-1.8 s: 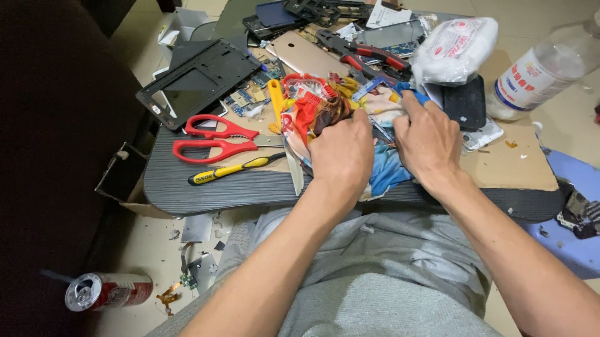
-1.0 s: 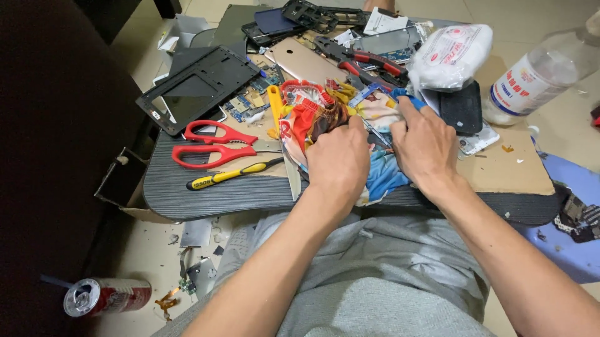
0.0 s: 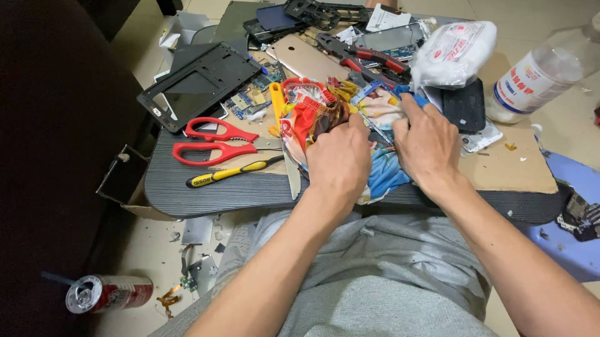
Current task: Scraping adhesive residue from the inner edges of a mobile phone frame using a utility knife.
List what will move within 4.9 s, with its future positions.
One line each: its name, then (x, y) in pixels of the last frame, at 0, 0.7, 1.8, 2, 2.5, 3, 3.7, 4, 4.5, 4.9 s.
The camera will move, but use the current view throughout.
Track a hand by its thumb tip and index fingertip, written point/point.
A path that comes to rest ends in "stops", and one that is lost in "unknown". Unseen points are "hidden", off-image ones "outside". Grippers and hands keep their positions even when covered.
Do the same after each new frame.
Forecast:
left hand: (364, 136)/(354, 136) (361, 141)/(357, 135) (363, 134)/(353, 138) (364, 135)/(353, 136) (360, 144)/(354, 138) (362, 140)/(357, 143) (369, 143)/(363, 144) (367, 145)/(363, 144) stops

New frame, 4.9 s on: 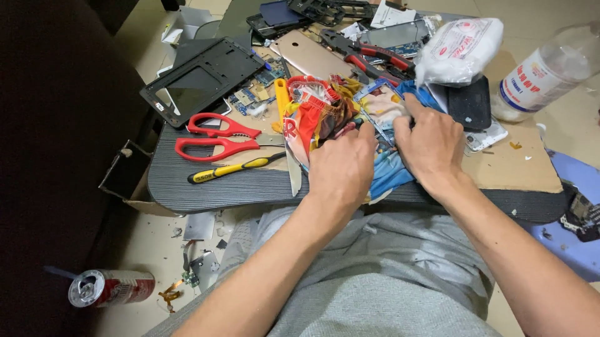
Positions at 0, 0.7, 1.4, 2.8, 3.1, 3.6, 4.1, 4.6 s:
right hand: (408, 121)/(406, 97) (407, 123)/(405, 99) (406, 121)/(405, 97) (407, 119)/(404, 103) (400, 118)/(401, 101) (402, 116)/(402, 109) stops

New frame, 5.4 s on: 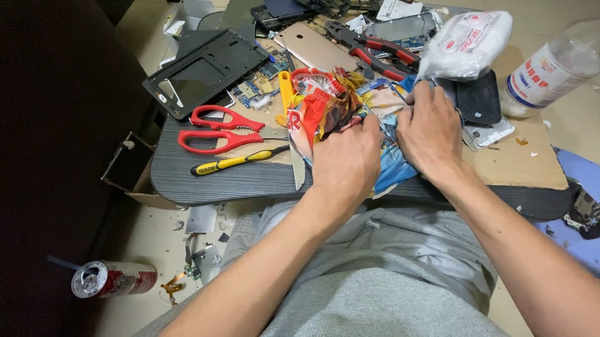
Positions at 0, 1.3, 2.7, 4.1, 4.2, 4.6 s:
blue phone frame: (390, 111) (392, 112) (392, 113) (390, 109) (390, 109) (399, 98)
left hand: (373, 137)/(369, 131) (377, 142)/(371, 140) (373, 141)/(372, 138) (368, 135)/(356, 137) (365, 137)/(357, 136) (362, 140)/(363, 136)
right hand: (410, 109)/(411, 102) (412, 107)/(412, 102) (411, 107)/(411, 103) (393, 133)/(395, 124) stops

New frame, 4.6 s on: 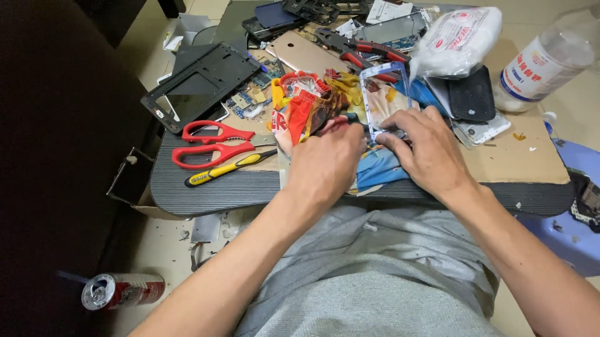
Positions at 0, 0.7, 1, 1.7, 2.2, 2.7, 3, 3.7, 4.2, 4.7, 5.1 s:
blue phone frame: (387, 101) (386, 98) (385, 98) (386, 96) (386, 97) (385, 98) (382, 105) (410, 74) (426, 81) stops
colorful printed cloth: (349, 120) (349, 120) (349, 120) (349, 120) (349, 120) (349, 120) (349, 120) (355, 134) (361, 130) (354, 131) (360, 123)
yellow-handled knife: (279, 129) (279, 129) (279, 129) (279, 129) (279, 129) (279, 129) (279, 129) (279, 129) (280, 114) (259, 115) (258, 119)
yellow and black toothbrush: (232, 167) (232, 167) (232, 167) (232, 167) (232, 167) (232, 167) (232, 167) (232, 167) (232, 167) (222, 174) (228, 168)
left hand: (353, 145)/(354, 141) (352, 144)/(355, 141) (348, 145)/(353, 141) (353, 149)/(359, 142) (350, 151)/(354, 141) (354, 152)/(356, 143) (361, 144)/(356, 135) (338, 141)/(330, 100) (310, 136)/(311, 111) (296, 113)/(283, 115) (354, 153)/(365, 137)
right hand: (382, 139)/(381, 128) (381, 136)/(376, 129) (376, 137)/(374, 128) (375, 138)/(376, 131) (375, 139)/(374, 131) (375, 138)/(375, 131) (378, 136)/(383, 121) (413, 99)/(418, 99) (420, 96)/(426, 92) (422, 101)/(430, 101) (418, 102)/(424, 99)

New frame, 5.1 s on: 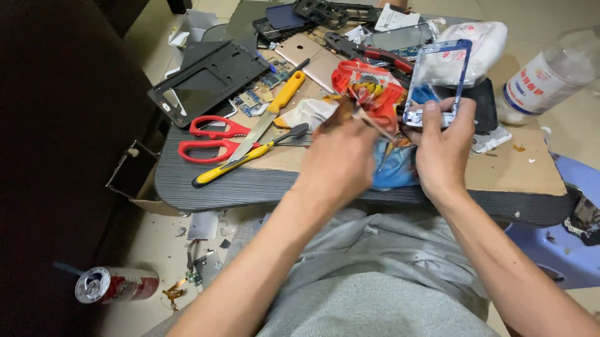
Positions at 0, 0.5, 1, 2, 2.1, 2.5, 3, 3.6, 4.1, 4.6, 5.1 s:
blue phone frame: (438, 84) (452, 77) (451, 56) (413, 73) (399, 82) (462, 66) (426, 83) (417, 91) (419, 93) stops
colorful printed cloth: (371, 122) (371, 115) (368, 116) (387, 130) (387, 130) (388, 127) (383, 142) (372, 143) stops
left hand: (364, 151)/(376, 136) (375, 137)/(385, 117) (394, 150)/(402, 143) (306, 116)/(308, 102) (315, 109)/(310, 95) (388, 140)/(391, 137) (367, 81)/(358, 76) (405, 106)/(396, 118) (397, 116)/(389, 118) (399, 121)/(392, 117) (400, 125)/(395, 122)
right hand: (431, 104)/(436, 102) (443, 99)/(450, 99) (435, 86)/(450, 92) (410, 102)/(415, 102) (397, 107)/(403, 103) (456, 94)/(465, 85) (433, 101)/(436, 97) (424, 109)/(427, 102) (431, 107)/(434, 101) (430, 109)/(434, 105) (428, 111)/(435, 108)

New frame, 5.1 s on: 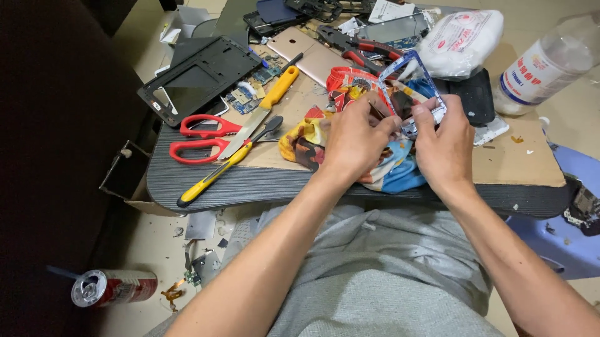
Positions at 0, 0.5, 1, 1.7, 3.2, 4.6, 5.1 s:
blue phone frame: (412, 91) (412, 90) (411, 88) (424, 80) (404, 101) (405, 93) (400, 88)
colorful printed cloth: (366, 139) (361, 134) (357, 125) (356, 124) (360, 127) (367, 138) (367, 138)
yellow-handled knife: (263, 110) (263, 110) (263, 110) (263, 110) (263, 110) (263, 110) (291, 46)
white plastic bag with red print: (459, 44) (459, 44) (459, 44) (459, 44) (454, 50) stops
left hand: (393, 123)/(388, 120) (398, 134)/(395, 129) (393, 140)/(403, 136) (387, 138)/(393, 126) (403, 138)/(398, 127) (319, 117)/(291, 81) (288, 51)/(287, 41)
right hand: (421, 107)/(428, 104) (423, 105)/(428, 104) (421, 108)/(426, 105) (431, 103)/(434, 105) (427, 110)/(414, 111) (434, 95)/(423, 104) (431, 100)/(416, 107)

